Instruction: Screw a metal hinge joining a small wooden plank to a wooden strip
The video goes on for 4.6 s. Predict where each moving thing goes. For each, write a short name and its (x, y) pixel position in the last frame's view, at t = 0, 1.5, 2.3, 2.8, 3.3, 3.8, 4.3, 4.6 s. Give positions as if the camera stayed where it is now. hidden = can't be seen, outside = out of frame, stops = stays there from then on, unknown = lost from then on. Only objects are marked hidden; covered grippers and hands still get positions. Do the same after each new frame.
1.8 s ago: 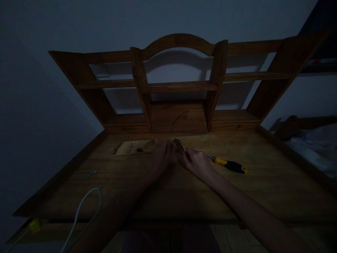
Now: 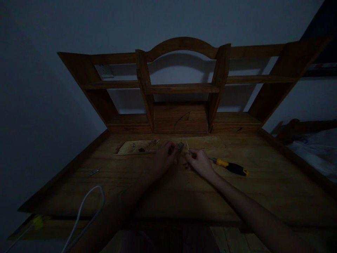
small wooden plank: (183, 151) (181, 159) (183, 152) stops

